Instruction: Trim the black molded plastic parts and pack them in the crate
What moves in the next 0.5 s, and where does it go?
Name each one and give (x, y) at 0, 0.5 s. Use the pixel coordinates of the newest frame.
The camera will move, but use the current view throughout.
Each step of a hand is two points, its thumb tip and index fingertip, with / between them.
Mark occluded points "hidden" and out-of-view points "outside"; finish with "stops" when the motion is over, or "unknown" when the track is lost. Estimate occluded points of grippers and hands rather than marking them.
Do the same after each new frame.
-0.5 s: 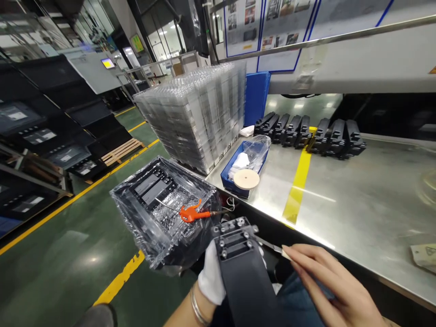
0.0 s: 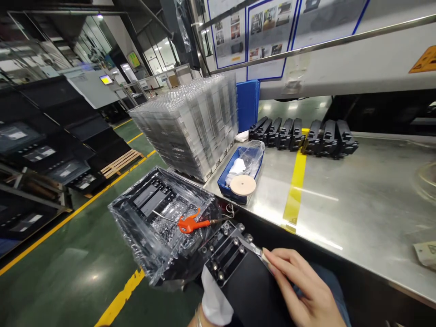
left hand: (197, 264)/(233, 267) (235, 263)/(233, 236)
right hand: (274, 268)/(261, 255) (284, 271)/(269, 256)

